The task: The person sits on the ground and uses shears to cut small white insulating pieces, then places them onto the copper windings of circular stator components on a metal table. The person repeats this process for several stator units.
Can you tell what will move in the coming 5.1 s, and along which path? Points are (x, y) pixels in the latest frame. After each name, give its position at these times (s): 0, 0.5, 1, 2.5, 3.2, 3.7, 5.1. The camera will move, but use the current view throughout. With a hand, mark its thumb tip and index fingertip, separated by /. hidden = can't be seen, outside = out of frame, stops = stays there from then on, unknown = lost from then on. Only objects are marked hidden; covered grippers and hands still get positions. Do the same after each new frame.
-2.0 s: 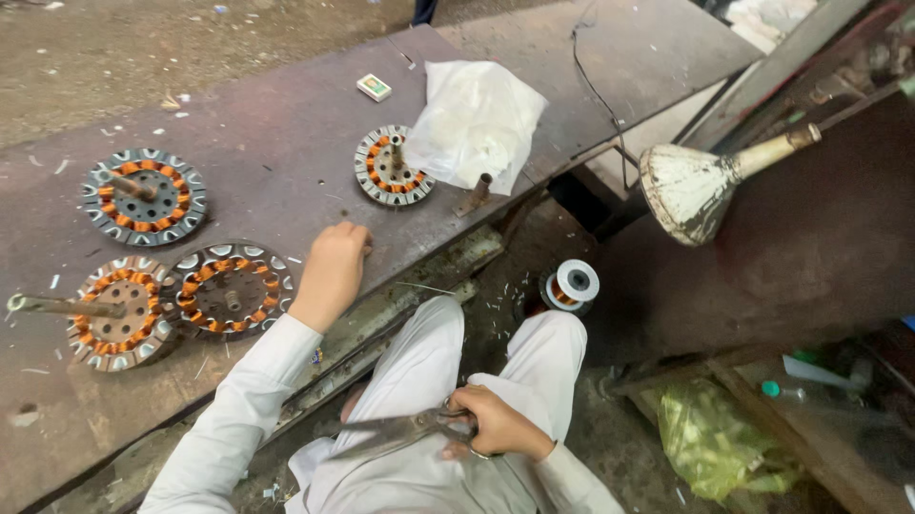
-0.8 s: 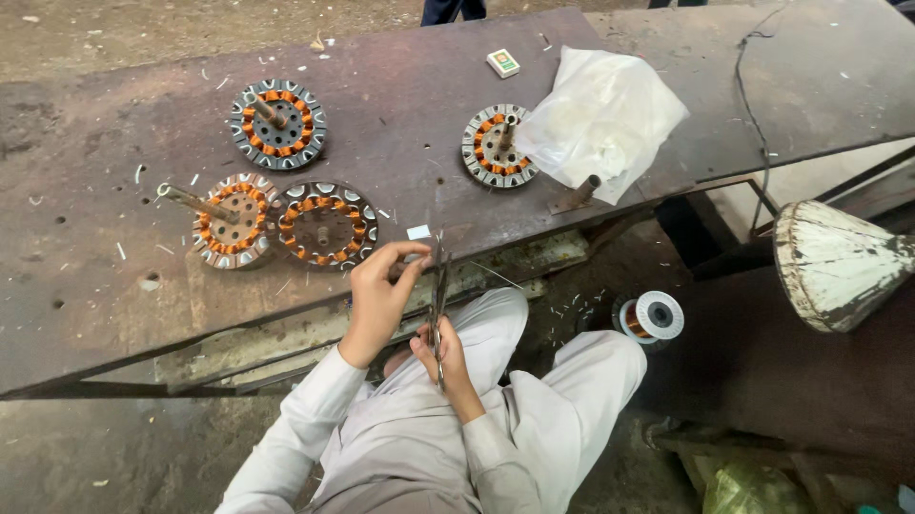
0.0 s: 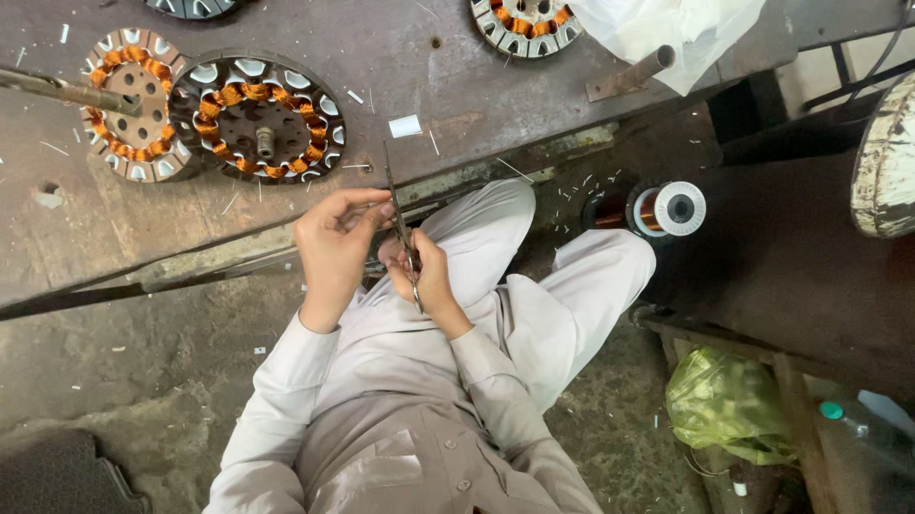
large metal shears: (400, 231) (404, 231) (419, 208) (404, 227) (273, 292) (287, 292) (282, 277)
small white insulating piece: (389, 210) (385, 217) (381, 224) (265, 198) (173, 285) (194, 302) (130, 306)
left hand: (384, 207)/(384, 193) (378, 204)/(376, 191) (383, 236)/(382, 217) (280, 207)/(273, 181) (165, 288)/(128, 267) (187, 302)/(153, 287) (104, 307)/(81, 282)
right hand: (388, 261)/(402, 255) (375, 240)/(383, 215) (392, 255)/(408, 251) (374, 281)/(389, 274) (269, 374)/(297, 352) (279, 360)/(311, 353) (268, 337)/(293, 328)

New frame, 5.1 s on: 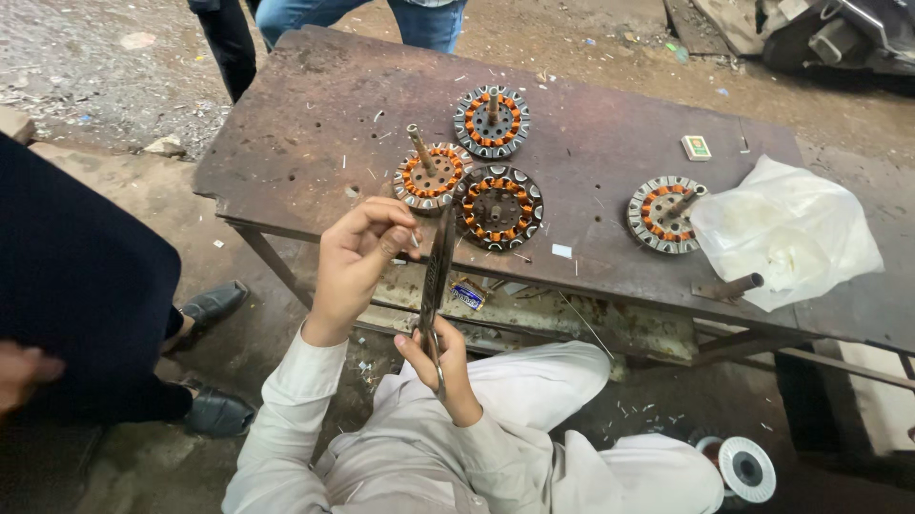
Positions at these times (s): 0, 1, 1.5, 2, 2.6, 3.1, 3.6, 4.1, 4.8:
large metal shears: (432, 303) (387, 386) (415, 329) (373, 323) (390, 312) (390, 316) (477, 295) (588, 218) (557, 194)
small white insulating piece: (415, 240) (276, 216) (297, 217) (321, 218) (378, 236) (378, 240) (322, 243) (404, 268) (488, 293)
left hand: (406, 233)/(407, 217) (272, 223)/(258, 210) (305, 226)/(305, 210) (310, 210)/(320, 198) (379, 241)/(379, 215) (381, 250)/(379, 221) (303, 240)/(298, 233) (469, 308)/(470, 296) (480, 292)/(482, 287)
right hand: (397, 339)/(415, 342) (390, 451)/(406, 430) (388, 378)/(397, 361) (368, 366)/(377, 364) (365, 366)/(383, 356) (363, 370)/(391, 368) (436, 334)/(458, 339) (585, 252)/(598, 265) (499, 298)/(498, 289)

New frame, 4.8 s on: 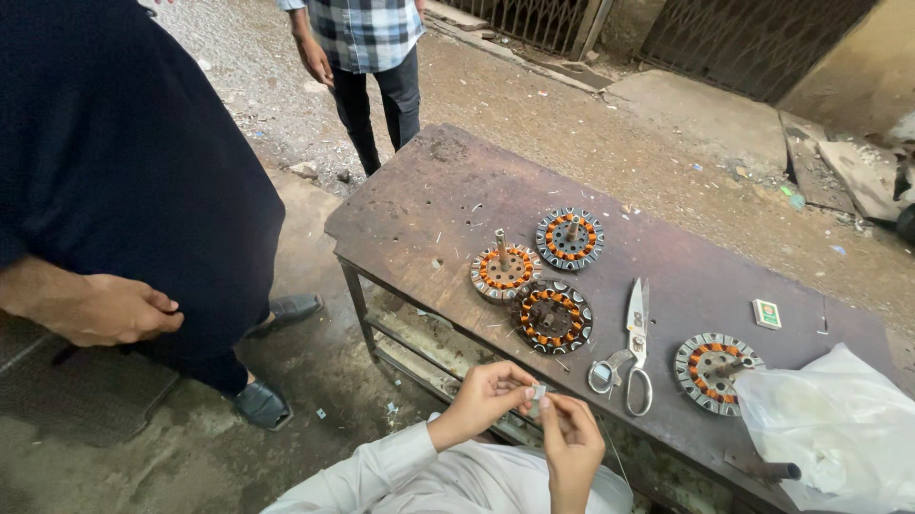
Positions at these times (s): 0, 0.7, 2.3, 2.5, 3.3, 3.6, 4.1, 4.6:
black stator with copper windings: (553, 317) (553, 317) (562, 283) (575, 315) (578, 317) (584, 322) (605, 347) (615, 353)
small white insulating piece: (538, 394) (535, 408) hidden hidden (589, 317) (596, 324) (605, 360) (623, 366)
left hand: (530, 391)/(533, 387) (534, 406)/(530, 404) (534, 300)/(540, 279) (551, 325)/(565, 310) (576, 325)/(580, 308) (580, 332)/(587, 315) (595, 361)/(604, 344) (605, 365)/(613, 347)
right hand: (547, 403)/(549, 394) (542, 407)/(542, 397) (540, 195)/(548, 189) unknown

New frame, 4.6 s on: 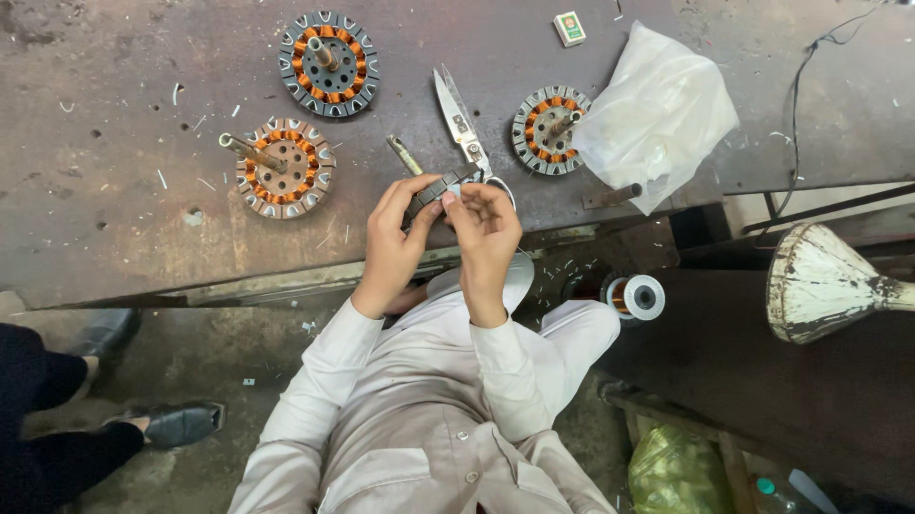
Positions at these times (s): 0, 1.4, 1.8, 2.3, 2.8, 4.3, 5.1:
black stator with copper windings: (436, 194) (360, 226) (360, 226) (375, 229) (399, 222) (420, 218) (418, 211)
small white insulating piece: (452, 190) (371, 203) (374, 226) (380, 200) (406, 213) (421, 204) (408, 204)
left hand: (434, 205)/(431, 181) (366, 202)/(365, 194) (365, 208)/(361, 205) (356, 208)/(363, 183) (379, 228)/(383, 202) (396, 220)/(402, 196) (401, 206)/(409, 180)
right hand: (447, 201)/(461, 190) (379, 198)/(378, 189) (370, 226)/(373, 206) (387, 208)/(395, 205) (402, 213)/(413, 204) (428, 221)/(426, 209) (421, 217)/(421, 191)

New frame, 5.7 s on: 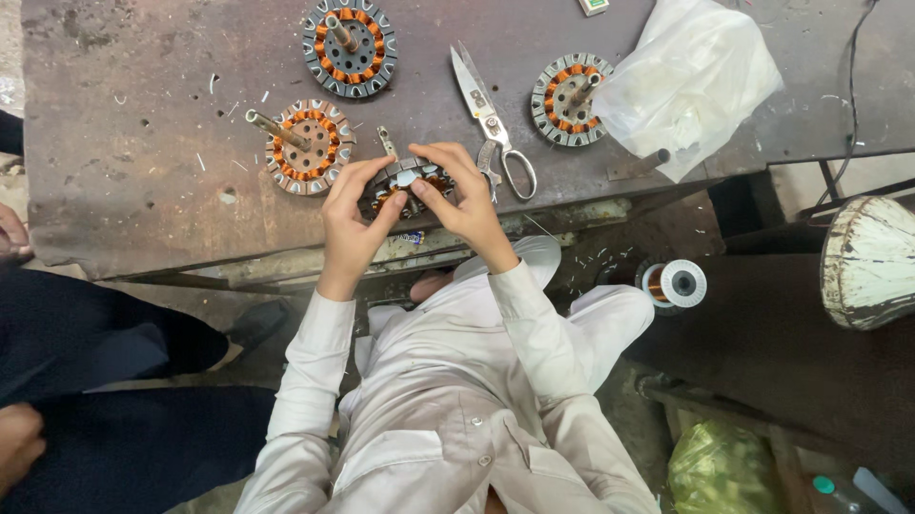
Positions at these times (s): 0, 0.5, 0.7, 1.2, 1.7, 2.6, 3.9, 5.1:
black stator with copper windings: (406, 186) (406, 186) (401, 188) (391, 188) (385, 179) (393, 177) (381, 193) (382, 197)
small white insulating piece: (406, 178) (407, 177) (407, 178) (394, 159) (381, 140) (390, 141) hidden hidden
left hand: (400, 194)/(390, 161) (399, 186)/(392, 163) (397, 186)/(392, 164) (384, 177)/(380, 149) (367, 156)/(366, 137) (380, 151)/(372, 140) (375, 195)/(365, 170) (386, 205)/(381, 181)
right hand: (416, 185)/(416, 149) (413, 180)/(418, 157) (415, 183)/(414, 161) (400, 166)/(401, 143) (398, 145)/(392, 127) (406, 147)/(397, 126) (391, 184)/(386, 165) (397, 192)/(401, 174)

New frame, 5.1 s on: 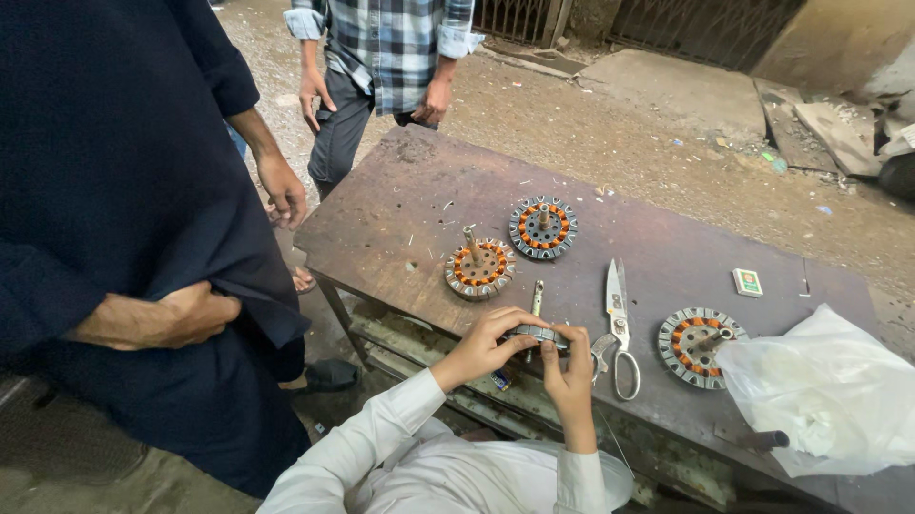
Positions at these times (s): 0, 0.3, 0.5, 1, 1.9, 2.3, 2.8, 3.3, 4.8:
large metal shears: (618, 328) (618, 328) (618, 328) (618, 328) (618, 328) (618, 328) (618, 328) (626, 334) (555, 422)
black stator with copper windings: (533, 337) (537, 336) (527, 329) (533, 340) (528, 382) (532, 334) (517, 323) stops
small white insulating piece: hidden hidden hidden hidden (592, 371) (592, 371) (592, 371) (592, 371) (559, 386)
left hand: (535, 343)/(540, 325) (536, 339)/(539, 321) (533, 335)/(535, 316) (535, 337)/(536, 319) (530, 379)/(535, 356) (535, 328)/(538, 310) (543, 306)/(546, 296) (544, 311)/(549, 292) (576, 400)/(580, 391)
right hand: (544, 341)/(554, 330) (548, 337)/(554, 328) (544, 334)/(551, 319) (551, 314)/(568, 280) (546, 376)/(548, 351) (547, 327)/(552, 316) (558, 312)/(556, 303) (608, 376)/(627, 365) (510, 435)/(527, 444)

